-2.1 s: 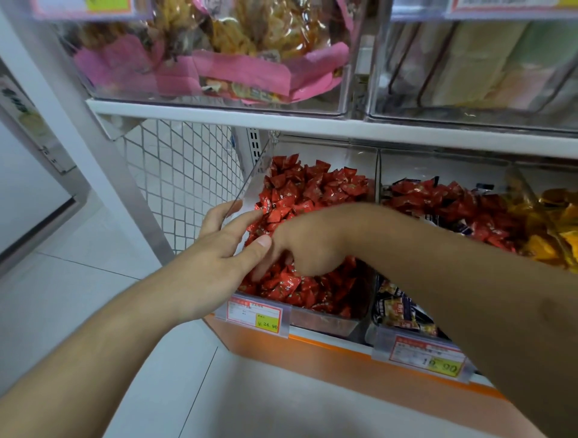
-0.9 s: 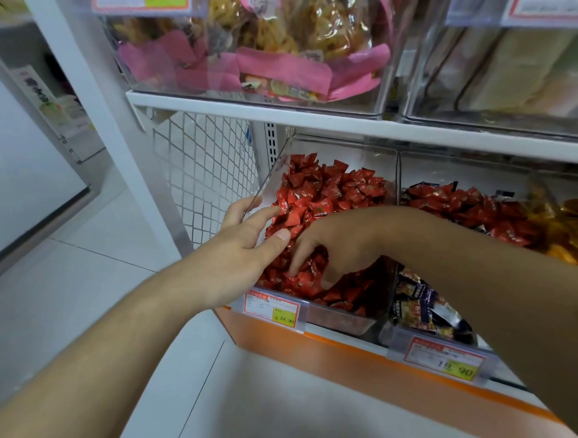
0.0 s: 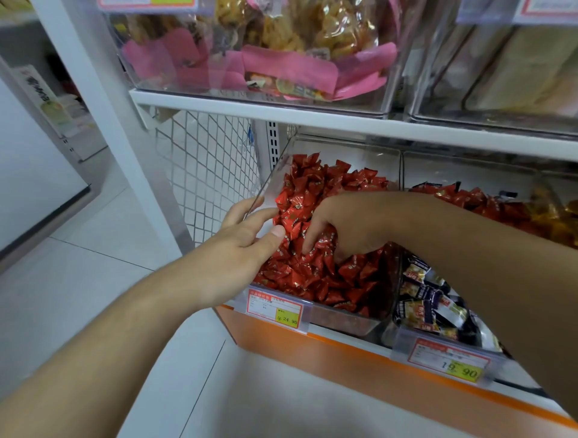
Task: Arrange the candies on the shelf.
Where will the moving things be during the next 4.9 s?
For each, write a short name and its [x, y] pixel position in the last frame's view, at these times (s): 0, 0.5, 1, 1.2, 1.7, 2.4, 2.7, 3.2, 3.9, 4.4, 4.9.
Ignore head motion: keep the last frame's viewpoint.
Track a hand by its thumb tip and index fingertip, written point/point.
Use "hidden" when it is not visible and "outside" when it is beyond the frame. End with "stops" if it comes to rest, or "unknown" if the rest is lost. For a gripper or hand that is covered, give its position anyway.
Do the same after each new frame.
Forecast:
bunch of red wrapped candies: hidden hidden hidden hidden hidden [448, 203] [490, 222] [510, 235] [471, 237] [437, 232] [422, 237]
red wrapped candy: hidden hidden hidden hidden hidden hidden hidden hidden [444, 219] [372, 216] hidden
left hand: [281, 225]/[283, 203] [280, 216]/[286, 195] [283, 220]/[284, 196] [305, 224]/[299, 184] [445, 259]/[421, 194] [425, 242]/[420, 193] [439, 245]/[444, 204] [527, 269]/[499, 222] [461, 234]/[455, 184] [357, 205]/[368, 200] [413, 231]/[421, 226]
right hand: [333, 261]/[299, 251] [313, 220]/[300, 181] [316, 263]/[294, 222] [379, 266]/[358, 216] [484, 277]/[460, 248] [462, 207]/[433, 194] [502, 226]/[493, 200] [520, 235]/[507, 214] [469, 236]/[459, 214] [452, 241]/[446, 215] [434, 252]/[432, 205]

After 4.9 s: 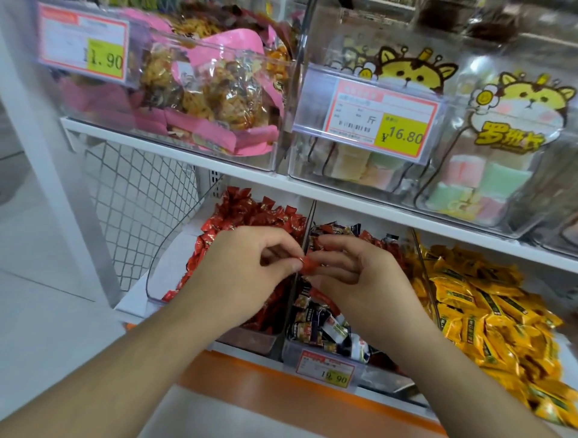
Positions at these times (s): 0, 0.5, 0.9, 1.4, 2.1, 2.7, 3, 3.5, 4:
red wrapped candy: hidden hidden hidden hidden hidden hidden [352, 245] [337, 262] [329, 260]
left hand: [300, 260]/[304, 256] [258, 246]/[275, 227] [300, 270]/[308, 237] [317, 269]/[313, 240] [306, 276]/[312, 238] [306, 274]/[312, 238] [307, 275]/[314, 240] [322, 269]/[322, 236] [283, 262]/[293, 251]
right hand: [317, 278]/[319, 241] [346, 236]/[332, 217] [332, 285]/[322, 270] [322, 260]/[321, 259] [329, 282]/[325, 278] [326, 261]/[318, 236] [335, 252]/[331, 248] [328, 268]/[327, 255] [320, 265]/[321, 256]

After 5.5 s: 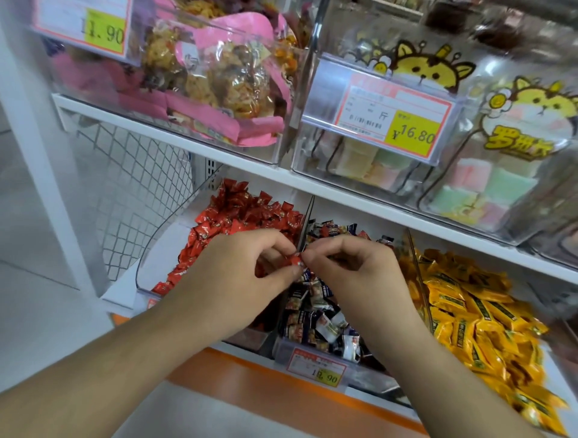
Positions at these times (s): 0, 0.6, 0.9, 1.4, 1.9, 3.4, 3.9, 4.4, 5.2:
red wrapped candy: hidden [307, 259] [312, 263] [332, 246] [306, 242] hidden hidden hidden hidden
left hand: [306, 267]/[301, 255] [301, 276]/[305, 235] [302, 277]/[306, 236] [301, 274]/[307, 239] [303, 251]/[304, 240] [280, 257]/[290, 233] [289, 266]/[299, 251] [292, 266]/[302, 247] [332, 283]/[342, 254]
right hand: [308, 253]/[307, 260] [312, 267]/[304, 236] [317, 271]/[313, 259] [339, 243]/[342, 240] [324, 251]/[320, 243] [320, 260]/[313, 251] [333, 270]/[331, 275] [356, 255]/[352, 252] [421, 292]/[409, 279]

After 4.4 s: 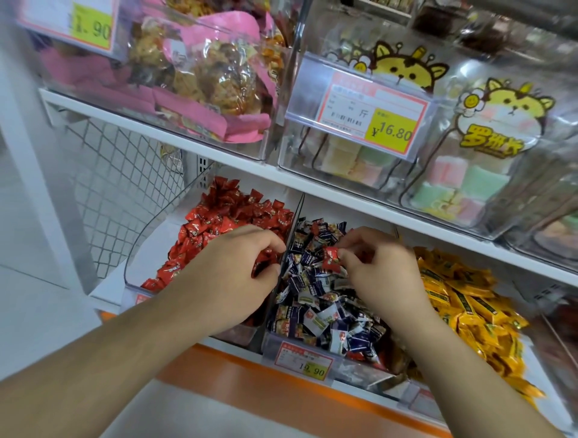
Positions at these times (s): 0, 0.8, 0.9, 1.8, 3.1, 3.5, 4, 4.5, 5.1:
red wrapped candy: hidden hidden hidden [377, 259] [260, 227] hidden hidden hidden hidden
red wrapped candy: hidden hidden hidden hidden [340, 268] [294, 237] hidden hidden hidden
red wrapped candy: hidden hidden hidden hidden hidden hidden hidden [345, 253] [333, 258]
left hand: [280, 261]/[289, 244] [318, 278]/[329, 250] [348, 294]/[357, 265] [381, 269]/[388, 256] [278, 239]/[267, 233] [220, 241]/[220, 208] [302, 272]/[310, 228] [300, 270]/[306, 223] [298, 271]/[306, 230]
right hand: [344, 251]/[339, 249] [405, 287]/[394, 274] [406, 303]/[399, 279] [416, 313]/[409, 290] [345, 267]/[349, 276] [305, 231]/[301, 235] [324, 285]/[334, 252] [330, 250]/[332, 227] [342, 261]/[333, 245]

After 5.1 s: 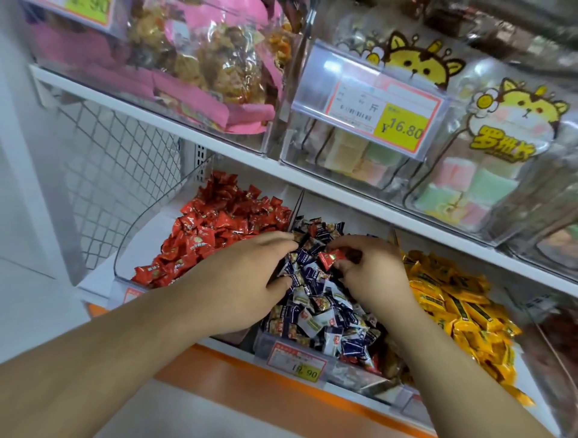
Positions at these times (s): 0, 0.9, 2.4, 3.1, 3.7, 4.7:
red wrapped candy: [330, 258] [291, 223] hidden hidden hidden hidden
left hand: [295, 270]/[305, 228] [223, 223]/[234, 202] [257, 224]/[260, 209] [309, 260]/[323, 238] [377, 285]/[381, 263] [375, 263]/[376, 254]
right hand: [339, 261]/[330, 245] [289, 234]/[294, 215] [329, 246]/[324, 237] [407, 292]/[402, 266] [415, 291]/[408, 272] [371, 276]/[373, 257]

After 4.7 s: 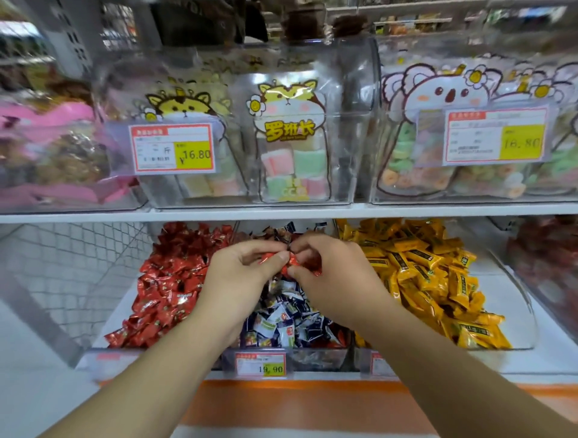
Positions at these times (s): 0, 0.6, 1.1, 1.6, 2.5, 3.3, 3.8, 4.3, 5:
red wrapped candy: [278, 260] [241, 264] hidden hidden hidden hidden hidden hidden hidden
red wrapped candy: hidden [282, 261] [192, 255] hidden hidden hidden hidden hidden hidden
red wrapped candy: hidden hidden hidden hidden [321, 263] [225, 261] hidden hidden hidden
left hand: [288, 253]/[286, 245] [251, 258]/[258, 243] [162, 253]/[165, 238] [226, 262]/[233, 239] [326, 269]/[331, 258] [229, 263]/[233, 250] [163, 253]/[175, 240] [279, 240]/[282, 229] [303, 226]/[300, 231]
right hand: [290, 265]/[289, 249] [288, 262]/[284, 259] [202, 258]/[198, 254] [329, 256]/[330, 242] [341, 260]/[352, 250] [259, 279]/[264, 275] [224, 259]/[220, 253] [340, 266]/[331, 245] [340, 262]/[340, 237]

